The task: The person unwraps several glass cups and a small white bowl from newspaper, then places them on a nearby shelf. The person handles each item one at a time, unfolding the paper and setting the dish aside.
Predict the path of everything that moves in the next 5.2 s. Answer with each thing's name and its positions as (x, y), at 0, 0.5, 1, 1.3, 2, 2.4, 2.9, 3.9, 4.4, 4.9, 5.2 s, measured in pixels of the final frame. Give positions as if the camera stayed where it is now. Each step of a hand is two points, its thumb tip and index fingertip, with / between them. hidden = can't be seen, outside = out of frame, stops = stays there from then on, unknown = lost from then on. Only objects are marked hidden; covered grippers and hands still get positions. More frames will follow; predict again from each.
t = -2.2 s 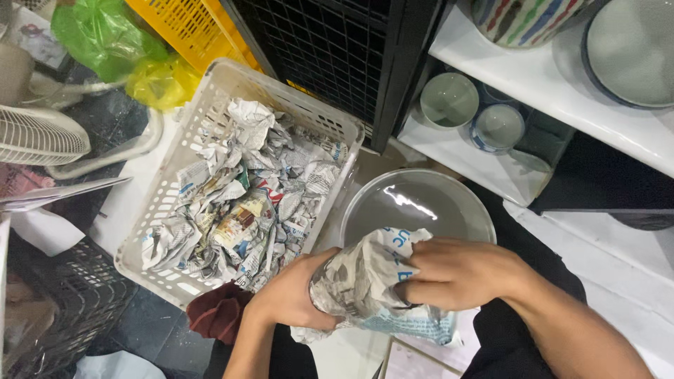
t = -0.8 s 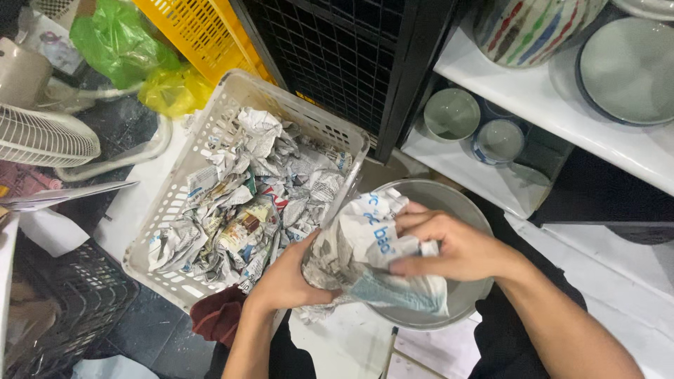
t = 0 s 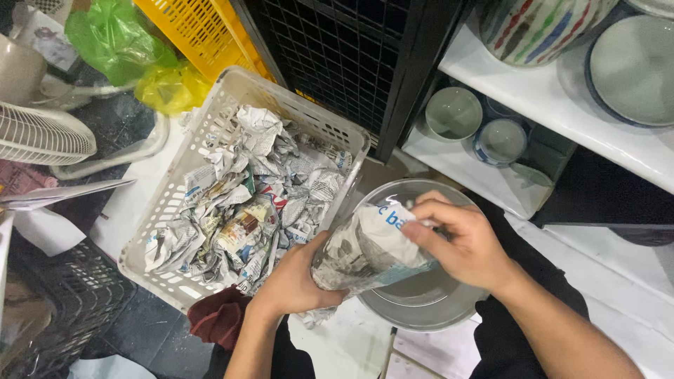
newspaper sheet with blue print: (369, 253) (377, 249) (343, 209) (345, 194) (346, 183) (308, 198) (290, 216) (283, 220) (302, 219) (286, 223) (265, 223)
tall clear drinking glass: hidden hidden hidden hidden hidden hidden (359, 209) (366, 207) (359, 217) (357, 222) (361, 212)
left hand: (340, 297)/(328, 232) (342, 292)/(341, 232) (323, 241)/(326, 210) (323, 219)/(332, 212) (300, 213)/(330, 190) (320, 213)/(322, 196) (300, 226)/(301, 204) (270, 231)/(260, 214) (285, 231)/(300, 213) (303, 237)/(306, 220) (277, 236)/(276, 218)
right hand: (410, 233)/(405, 228) (405, 258)/(388, 214) (422, 167)/(411, 155) (373, 227)/(369, 207) (371, 233)/(372, 205) (351, 224)/(349, 198) (371, 208)/(351, 204) (362, 229)/(348, 198) (361, 237)/(341, 206) (360, 233)/(341, 197) (362, 217)/(346, 187)

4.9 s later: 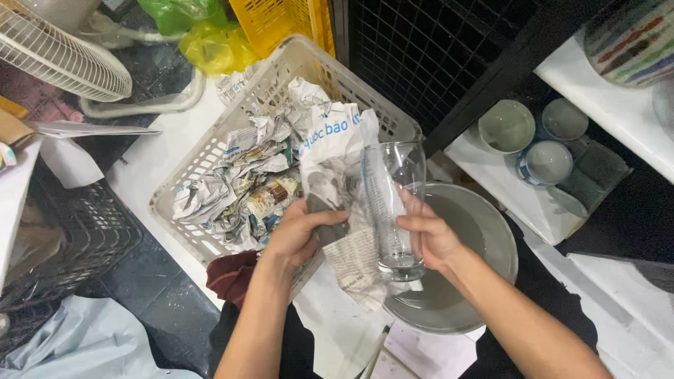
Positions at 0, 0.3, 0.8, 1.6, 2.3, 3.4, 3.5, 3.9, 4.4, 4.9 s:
newspaper sheet with blue print: (342, 195) (318, 191) (337, 188) (338, 196) (355, 190) (239, 164) (242, 153) (250, 157) stops
tall clear drinking glass: (396, 211) (402, 202) (396, 216) (401, 261) (408, 228) (397, 218) (396, 215) (434, 218) outside outside
left hand: (343, 215)/(346, 199) (315, 210)/(316, 193) (340, 206)/(349, 191) (342, 199)/(363, 190) (331, 202)/(358, 190) (263, 164)/(244, 159) (261, 162)/(237, 151) (415, 259)/(403, 191) outside/(666, 300) outside
right hand: (401, 221)/(382, 184) (406, 206)/(388, 174) (408, 224)/(367, 181) (423, 309)/(365, 241) (422, 257)/(378, 188) (398, 247)/(374, 182) (396, 247)/(377, 182) (412, 266)/(429, 194) (640, 361)/outside outside

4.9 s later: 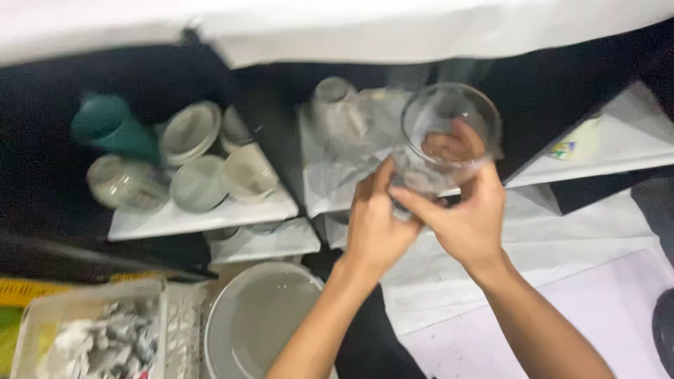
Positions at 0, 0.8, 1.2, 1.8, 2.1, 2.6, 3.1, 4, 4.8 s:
tall clear drinking glass: (442, 142) (474, 103) (477, 99) hidden hidden hidden hidden hidden hidden
left hand: (427, 206)/(390, 155) (489, 127)/(446, 81) (489, 143)/(448, 92) (197, 340)/(194, 324) outside/(107, 368) outside/(97, 376) outside outside outside
right hand: (398, 193)/(455, 124) (441, 192)/(489, 142) (437, 213)/(476, 170) (262, 303)/(253, 274) (167, 354)/(149, 323) (174, 337)/(157, 320) (212, 321)/(193, 321) (191, 349)/(170, 334) (140, 348)/(124, 340)

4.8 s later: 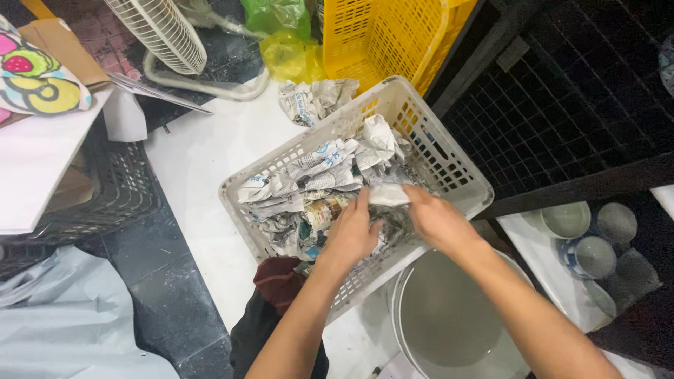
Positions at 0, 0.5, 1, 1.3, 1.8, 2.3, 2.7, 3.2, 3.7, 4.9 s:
newspaper piece with green and red print: (388, 195) (459, 247) (448, 239) (451, 243) (464, 254) (461, 250) (457, 252) (466, 242) (461, 217) (471, 210)
left hand: (381, 222)/(366, 188) (455, 250)/(452, 228) (441, 232)/(442, 212) (438, 219)/(448, 220) (453, 248)/(457, 239) (448, 247)/(449, 237) (450, 250)/(450, 238) (456, 259)/(458, 219) (429, 222)/(429, 224) (428, 257)/(432, 227)
right hand: (415, 208)/(409, 186) (482, 249)/(473, 238) (464, 287)/(453, 247) (472, 268)/(467, 255) (508, 228)/(494, 233) (455, 257)/(464, 226) (475, 232)/(461, 235) (466, 234)/(455, 231) (452, 248)/(444, 236) (470, 238)/(462, 233)

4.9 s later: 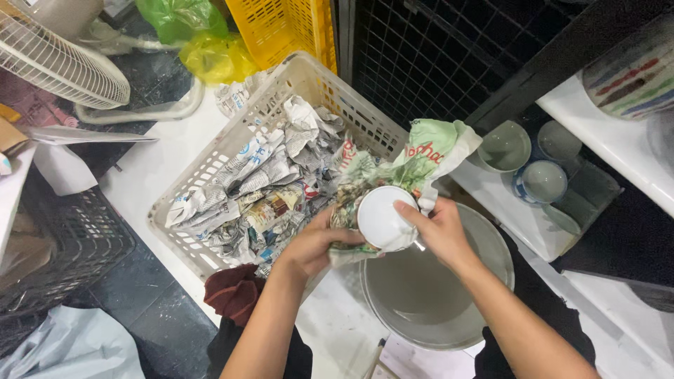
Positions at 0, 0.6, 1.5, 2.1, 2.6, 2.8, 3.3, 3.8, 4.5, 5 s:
newspaper piece with green and red print: (395, 179) (379, 178) (364, 175) (367, 219) (358, 240) (364, 244) (370, 251) (362, 202) (370, 210) (367, 204)
small shallow white bowl: (388, 217) (370, 217) (387, 216) (416, 214) (421, 227) (420, 234) (414, 233) (428, 236) (401, 259) (390, 241)
left hand: (358, 239)/(364, 206) (360, 217)/(360, 201) (347, 197)/(359, 200) (339, 219)/(350, 205) (336, 205)/(339, 231) (361, 236)/(336, 232) (366, 247)/(379, 234) (367, 228)/(354, 178) (367, 216)/(358, 214) (367, 212)/(359, 202)
right hand: (400, 208)/(395, 205) (392, 251)/(383, 211) (400, 207)/(394, 201) (440, 195)/(424, 192) (434, 202)/(417, 200) (427, 210)/(411, 210) (417, 209)/(406, 210) (428, 206)/(411, 218) (408, 234)/(393, 234) (400, 220)/(389, 218)

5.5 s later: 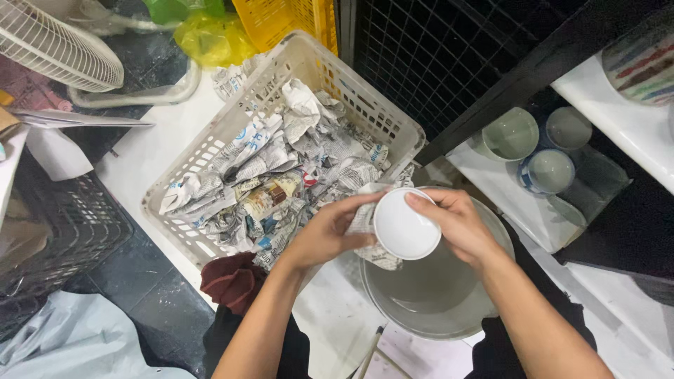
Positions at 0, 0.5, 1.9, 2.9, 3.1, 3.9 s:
newspaper piece with green and red print: (369, 226) (354, 219) (271, 158) (261, 170) stops
small shallow white bowl: (406, 223) (404, 219) (531, 263) outside outside outside
left hand: (374, 243)/(383, 201) (368, 231)/(354, 214) (309, 175)/(286, 145) outside outside outside
right hand: (413, 199)/(400, 199) (417, 191)/(400, 197) (571, 288)/(531, 251) outside outside (626, 269)/(635, 233)

